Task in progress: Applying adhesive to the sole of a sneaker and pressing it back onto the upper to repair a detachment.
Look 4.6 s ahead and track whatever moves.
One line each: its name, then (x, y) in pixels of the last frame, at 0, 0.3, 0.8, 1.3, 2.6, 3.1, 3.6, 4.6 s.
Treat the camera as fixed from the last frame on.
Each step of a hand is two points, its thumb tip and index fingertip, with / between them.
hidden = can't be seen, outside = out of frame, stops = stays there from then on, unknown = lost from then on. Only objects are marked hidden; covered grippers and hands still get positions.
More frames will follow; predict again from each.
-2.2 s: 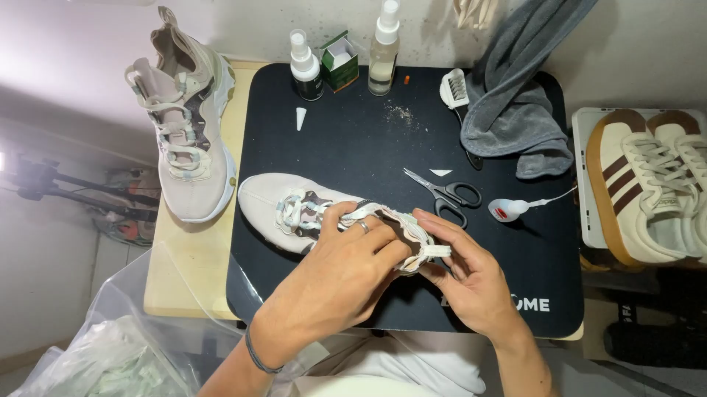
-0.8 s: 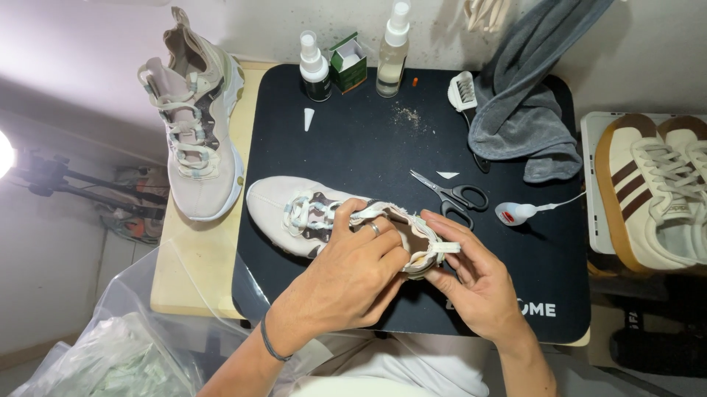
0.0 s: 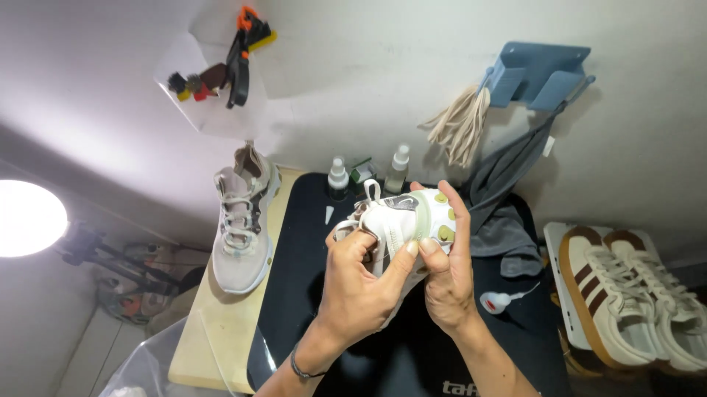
light beige sneaker with heel tab: (395, 234) (396, 185) (388, 154) (382, 163) (385, 150) (391, 148) (387, 149) (387, 153)
left hand: (415, 240)/(396, 263) (416, 193)/(405, 213) (421, 155)/(398, 179) (399, 160)/(382, 186) (414, 162)/(408, 153) (423, 174)/(413, 147) (410, 179)/(399, 169) (426, 165)/(409, 162)
right hand: (427, 241)/(440, 186) (433, 192)/(432, 149) (445, 157)/(442, 117) (421, 145)/(407, 124) (423, 151)/(425, 100) (433, 143)/(426, 96) (432, 137)/(419, 96) (445, 147)/(438, 101)

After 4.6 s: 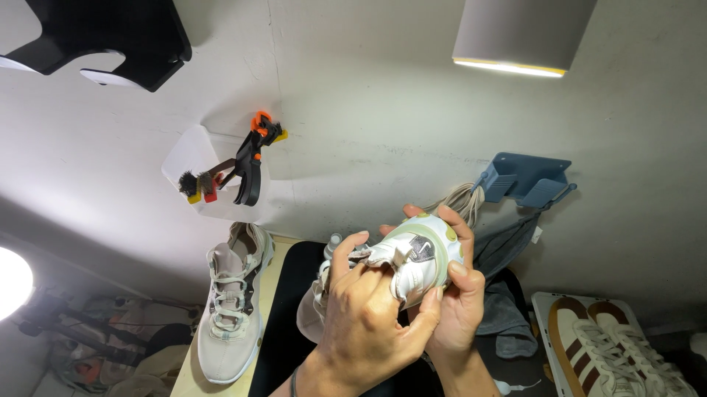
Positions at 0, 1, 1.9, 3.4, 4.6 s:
light beige sneaker with heel tab: (393, 265) (361, 300) (361, 349) (357, 348) (356, 343)
left hand: (434, 284)/(417, 279) (415, 362)/(407, 360) outside outside outside
right hand: (451, 264)/(441, 213) (419, 369)/(438, 302) outside/(410, 377) outside/(414, 373) outside/(421, 376)

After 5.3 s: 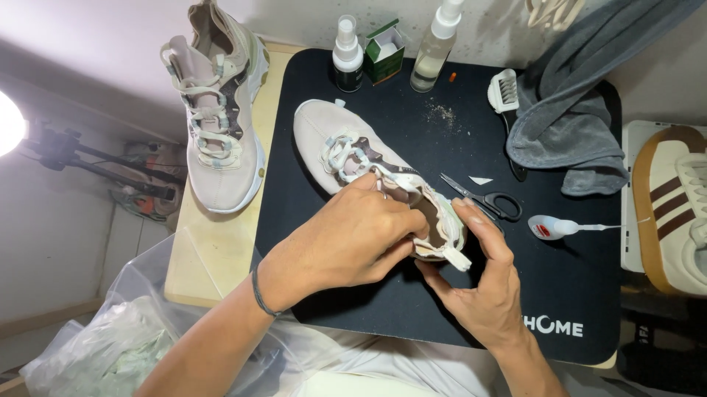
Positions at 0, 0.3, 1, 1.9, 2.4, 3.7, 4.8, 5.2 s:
light beige sneaker with heel tab: (376, 176) (379, 171) (378, 167) (367, 193) (360, 203) (354, 205) (350, 200) (349, 200)
small white glue bottle with thin nozzle: (551, 227) (551, 227) (551, 227) (551, 227) (551, 227) (542, 298) (552, 291) (541, 282)
left hand: (411, 239)/(410, 241) (422, 224)/(415, 233) (425, 224)/(412, 230) (411, 250)/(401, 255) (400, 264)/(403, 260) (398, 250)/(406, 248) (393, 252)/(398, 252) (388, 253)/(396, 254)
right hand: (418, 258)/(471, 217) (432, 256)/(440, 247) (426, 252)/(428, 245) (433, 262)/(459, 268) (469, 261)/(489, 280) (539, 313)/(546, 294) (557, 300)/(567, 284) (534, 287)/(556, 285)

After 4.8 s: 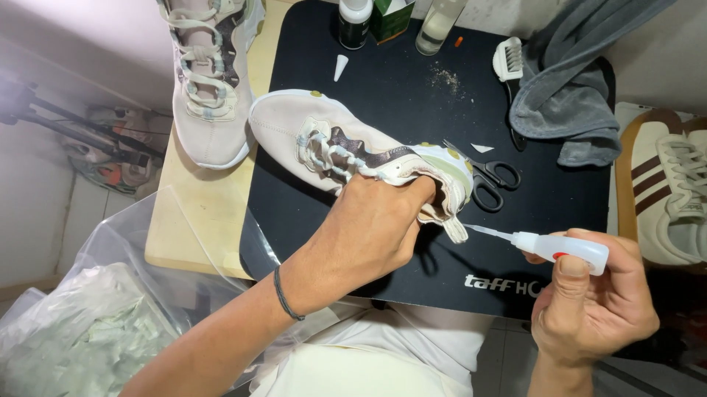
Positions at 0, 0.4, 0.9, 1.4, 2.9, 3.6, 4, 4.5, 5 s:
light beige sneaker with heel tab: (359, 154) (359, 154) (360, 154) (358, 153) (359, 153) (358, 151) (363, 148) (379, 137) (392, 140)
small white glue bottle with thin nozzle: (558, 249) (546, 240) (555, 235) (555, 227) (559, 221) (560, 211) (579, 206) (586, 206) (586, 203)
left hand: (401, 211)/(407, 210) (396, 211)/(406, 211) (394, 211)/(405, 210) (398, 211)/(407, 208) (397, 211)/(406, 208) (398, 206)/(410, 201) (413, 195)/(428, 190) (487, 184)/(483, 171) (550, 177)/(540, 181)
right hand: (569, 253)/(574, 241) (546, 242)/(564, 242) (566, 231)/(572, 230) (565, 224)/(568, 220) (569, 215)/(563, 217) (572, 206)/(563, 208) (595, 206)/(575, 206) (604, 205)/(591, 201) (604, 202)/(589, 199)

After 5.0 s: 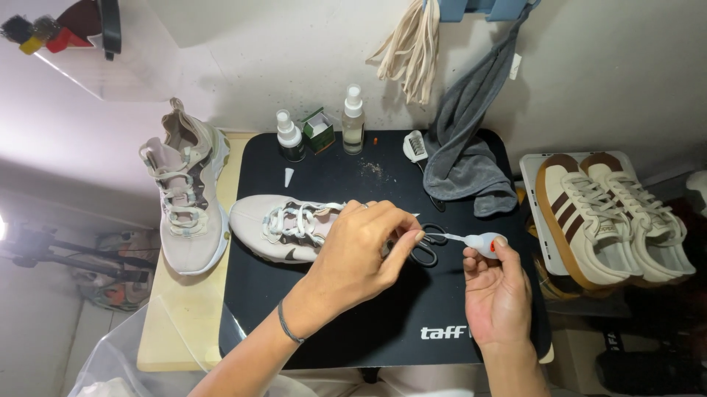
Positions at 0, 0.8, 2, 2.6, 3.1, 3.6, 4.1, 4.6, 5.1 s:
small white glue bottle with thin nozzle: (485, 244) (492, 238) (478, 233) (483, 235) (483, 234) (480, 232) (473, 232) (482, 234) (482, 232)
left hand: (418, 234)/(412, 238) (409, 179)/(388, 199) (408, 204)/(406, 207) (392, 200)/(391, 206) (404, 201)/(398, 208) (415, 201)/(416, 189) (407, 194)/(403, 194) (403, 182)/(399, 188) (405, 173)/(381, 193)
right hand: (498, 241)/(490, 240) (504, 236)/(497, 235) (489, 231)/(477, 230) (494, 234)/(486, 231) (495, 233)/(486, 230) (492, 229)/(482, 227) (486, 230)/(474, 228) (496, 234)/(487, 231) (495, 231)/(487, 229)

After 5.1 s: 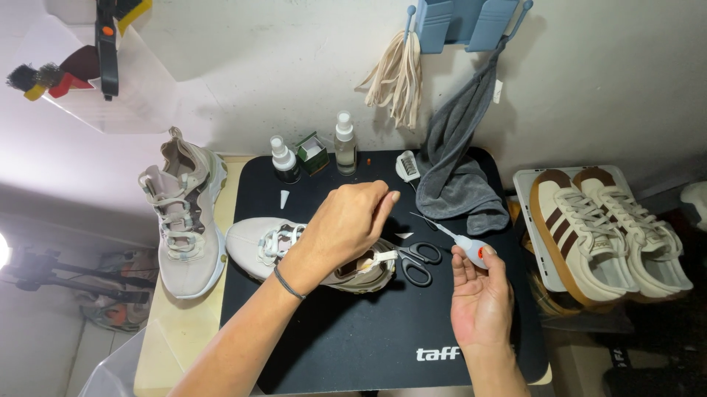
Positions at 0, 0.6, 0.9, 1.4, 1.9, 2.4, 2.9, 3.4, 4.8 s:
small white glue bottle with thin nozzle: (474, 250) (475, 250) (475, 251) (474, 252) (478, 257) (483, 259) (485, 256) stops
left hand: (394, 195)/(372, 215) (353, 212)/(367, 201) (363, 197)/(354, 210) (372, 193)/(355, 207) (351, 216)/(355, 211) (355, 212)/(363, 205) (363, 199)/(373, 200) (378, 199)/(373, 198) (374, 202)/(378, 201)
right hand: (486, 249)/(479, 247) (487, 249)/(481, 247) (487, 250)/(482, 246) (487, 252)/(482, 249) (492, 256)/(488, 254) (495, 258)/(492, 257) (497, 255)/(493, 255) (503, 254)/(496, 253) (504, 254)/(496, 253)

